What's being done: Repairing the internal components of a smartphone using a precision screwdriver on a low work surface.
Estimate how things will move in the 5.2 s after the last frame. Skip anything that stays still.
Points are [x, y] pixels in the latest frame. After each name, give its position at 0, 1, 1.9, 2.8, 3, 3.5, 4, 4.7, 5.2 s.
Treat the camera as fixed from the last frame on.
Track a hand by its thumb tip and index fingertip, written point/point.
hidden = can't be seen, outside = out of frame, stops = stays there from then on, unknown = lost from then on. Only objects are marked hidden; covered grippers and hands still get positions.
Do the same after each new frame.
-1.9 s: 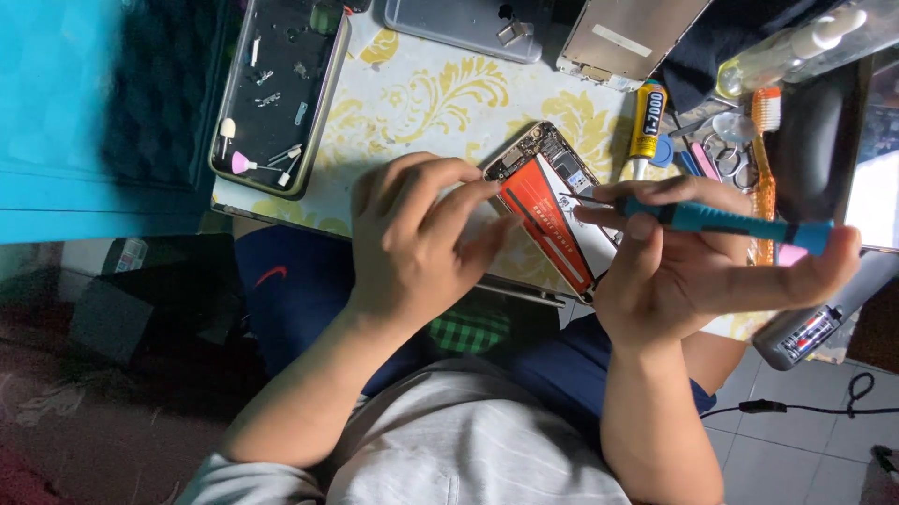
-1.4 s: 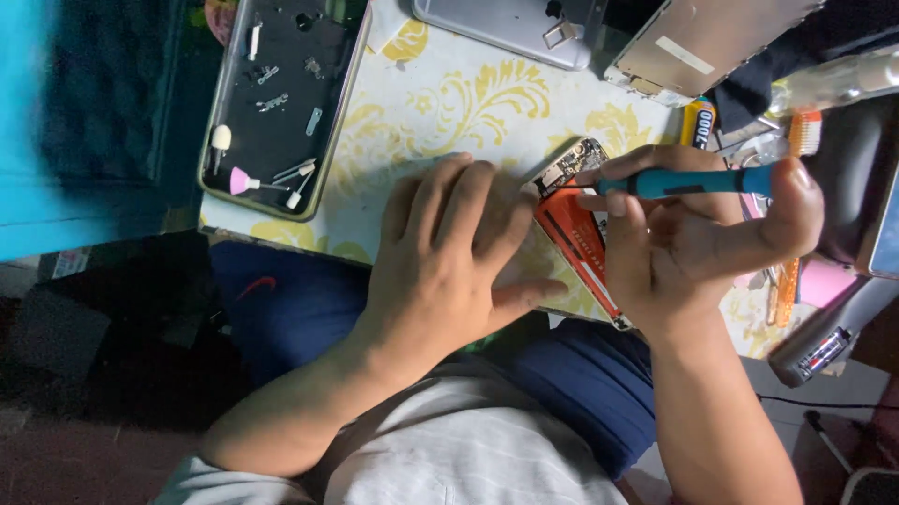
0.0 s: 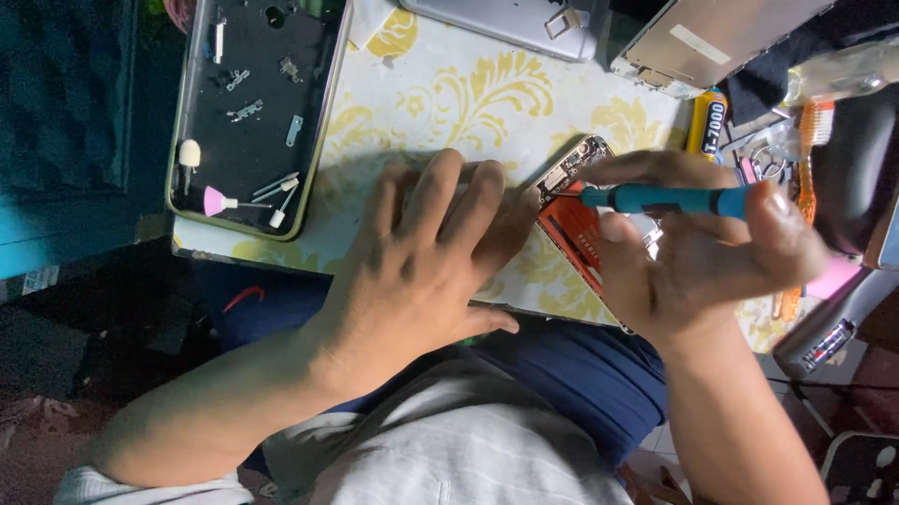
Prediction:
teal precision screwdriver: [663, 201] [608, 183] hidden [856, 365] [795, 329] [808, 295] [787, 300] [784, 300] [860, 258]
left hand: [518, 333]/[515, 200] [503, 324]/[511, 196] [502, 325]/[515, 201] [521, 121]/[524, 31] [508, 81]/[535, 11] [507, 87]/[537, 30] [544, 214]/[576, 159] [591, 264]/[581, 166] [682, 249]/[667, 226]
right hand: [618, 205]/[740, 212] [611, 203]/[652, 163] [590, 203]/[693, 208] [826, 386]/[839, 346] [791, 353]/[784, 311] [822, 315]/[808, 270] [803, 324]/[777, 281] [788, 321]/[779, 272] [817, 267]/[881, 239]

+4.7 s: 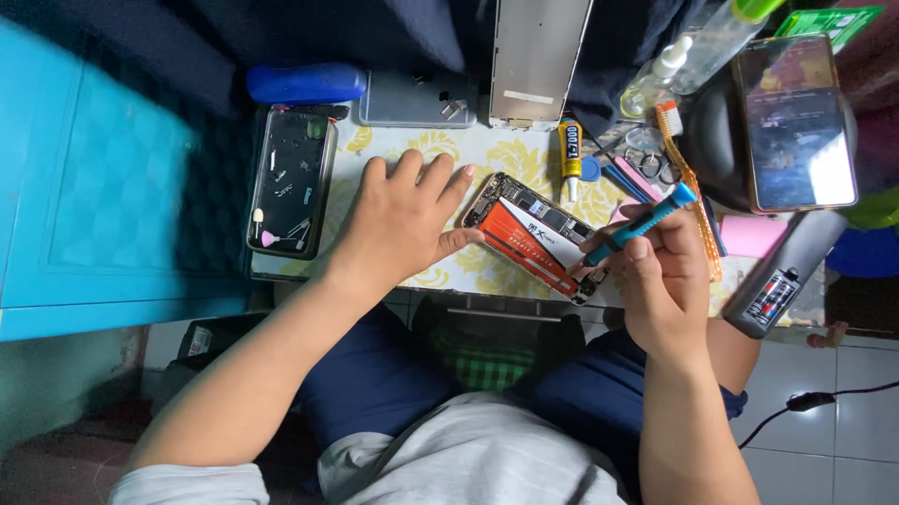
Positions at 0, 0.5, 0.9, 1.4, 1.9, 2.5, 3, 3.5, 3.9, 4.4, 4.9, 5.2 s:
teal precision screwdriver: [632, 231] [657, 184] [622, 201] [618, 218] [622, 216] [629, 220] [625, 219] stops
left hand: [486, 234]/[467, 175] [501, 197]/[489, 185] [505, 212]/[494, 210] [506, 217]/[500, 213] [507, 217]/[502, 213] [512, 221]/[507, 215] stops
right hand: [635, 245]/[626, 214] [628, 197]/[670, 168] [596, 206]/[711, 183] [586, 227]/[696, 212] [589, 223]/[701, 209] [590, 225]/[719, 227] [586, 225]/[713, 224] [586, 228]/[714, 225] [585, 224]/[693, 202] [583, 224]/[689, 202] stops

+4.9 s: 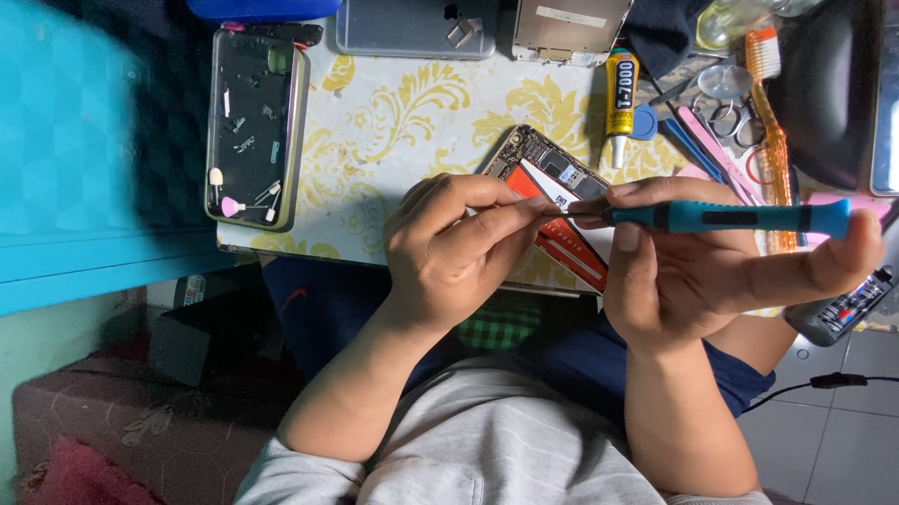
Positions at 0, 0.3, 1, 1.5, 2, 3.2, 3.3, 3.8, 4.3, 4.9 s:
teal precision screwdriver: [705, 217] [703, 218] [709, 211] [725, 214] [720, 214] [715, 220] [716, 222] [712, 222] [719, 223] [722, 224]
left hand: [544, 209]/[546, 201] [549, 212]/[544, 206] [546, 204]/[534, 193] [549, 206]/[540, 195] [546, 211]/[545, 198] [557, 231]/[550, 193] [559, 231]/[555, 197] [550, 225]/[546, 207] [546, 214]/[539, 209] [546, 216]/[541, 200]
right hand: [643, 212]/[838, 225] [644, 212]/[836, 224] [646, 212]/[833, 224] [651, 210]/[840, 225] [652, 208]/[836, 225] [651, 215]/[825, 224] [648, 215]/[864, 261] [653, 214]/[792, 224] [657, 209]/[836, 245] [657, 208]/[838, 250]

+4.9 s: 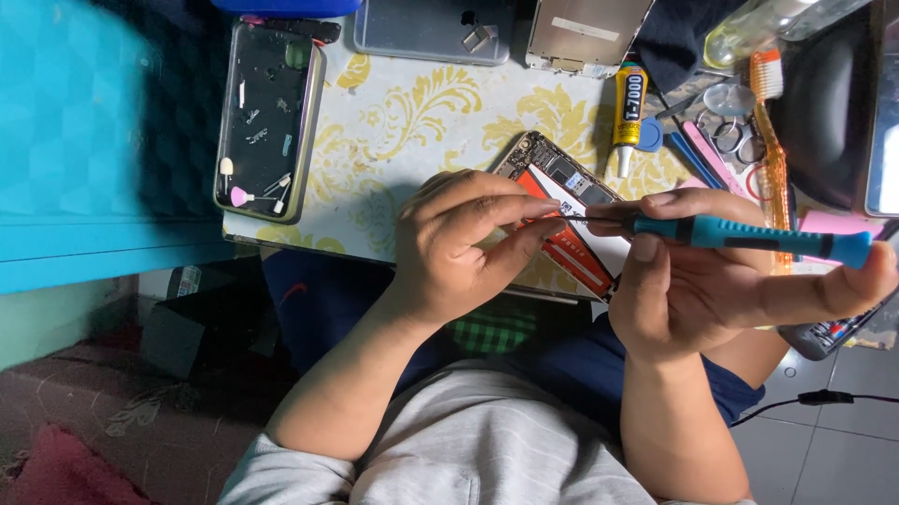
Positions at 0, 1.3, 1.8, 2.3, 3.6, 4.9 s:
teal precision screwdriver: [725, 234] [723, 237] [721, 236] [719, 235] [706, 214] [490, 171]
left hand: [555, 220]/[551, 204] [547, 214]/[551, 210] [546, 213]/[552, 209] [550, 214]/[551, 209] [512, 240]/[482, 242] [496, 287]/[468, 196]
right hand: [662, 218]/[837, 261] [660, 224]/[849, 280] [658, 224]/[844, 271] [656, 223]/[848, 279] [647, 209]/[797, 226] [506, 180]/[493, 156]

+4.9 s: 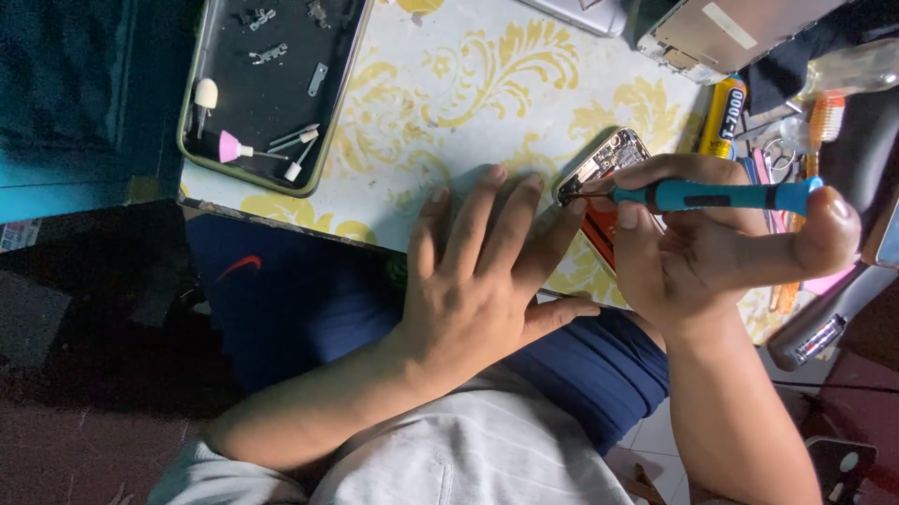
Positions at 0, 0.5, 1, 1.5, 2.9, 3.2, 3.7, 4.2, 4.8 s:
teal precision screwdriver: [695, 195] [692, 196] [637, 205] [636, 199] [662, 183] [802, 198] [757, 228] stops
small black phone component: hidden hidden hidden hidden hidden outside outside outside [638, 68]
opened smartphone with red and white battery: [621, 217] [621, 217] [621, 217] [621, 217] [621, 217] [621, 217] [621, 217] [637, 233] [651, 273]
left hand: [606, 313]/[579, 199] [607, 311]/[581, 199] [602, 316]/[577, 205] [599, 318]/[572, 207] [600, 329]/[579, 220] [597, 326]/[587, 225] [608, 335]/[586, 218] [596, 155]/[585, 74] outside
right hand: [640, 191]/[795, 199] [642, 189]/[789, 201] [605, 223]/[664, 199] [621, 227]/[659, 166] [693, 202]/[732, 198] [836, 242]/[843, 188] [780, 254]/[799, 242] [673, 347]/[730, 277] [739, 409]/[778, 316]

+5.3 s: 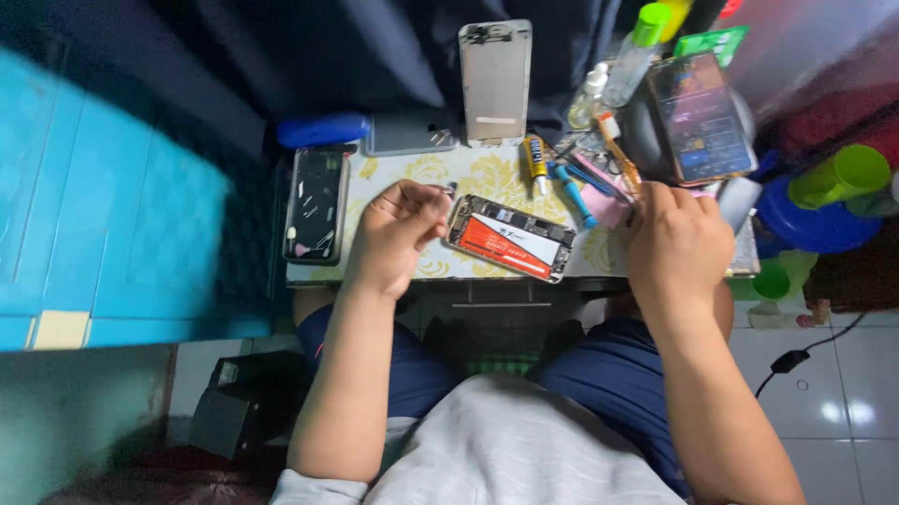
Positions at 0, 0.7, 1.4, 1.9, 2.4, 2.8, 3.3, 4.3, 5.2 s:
orange toothbrush: [628, 168] [638, 189] [597, 261] [550, 294] [524, 281] [525, 285] [529, 289] [510, 297] [510, 295]
small black phone component: [449, 189] [436, 227] [478, 252] [485, 248] [480, 236] [473, 229] [461, 239] [462, 245] [455, 268]
left hand: [444, 204]/[432, 199] [421, 230]/[438, 220] [464, 249]/[482, 249] [481, 263]/[473, 250] [475, 249]/[466, 236] [466, 243]/[459, 231] [458, 251]/[450, 239] [458, 261]/[450, 249] [456, 283]/[443, 270]
right hand: [647, 205]/[647, 209] [652, 231]/[646, 202] [613, 261]/[609, 257] [560, 319]/[555, 289] [557, 318]/[548, 290] [552, 318]/[543, 287] [551, 320]/[540, 291] [537, 328]/[523, 299] [540, 322]/[523, 294]

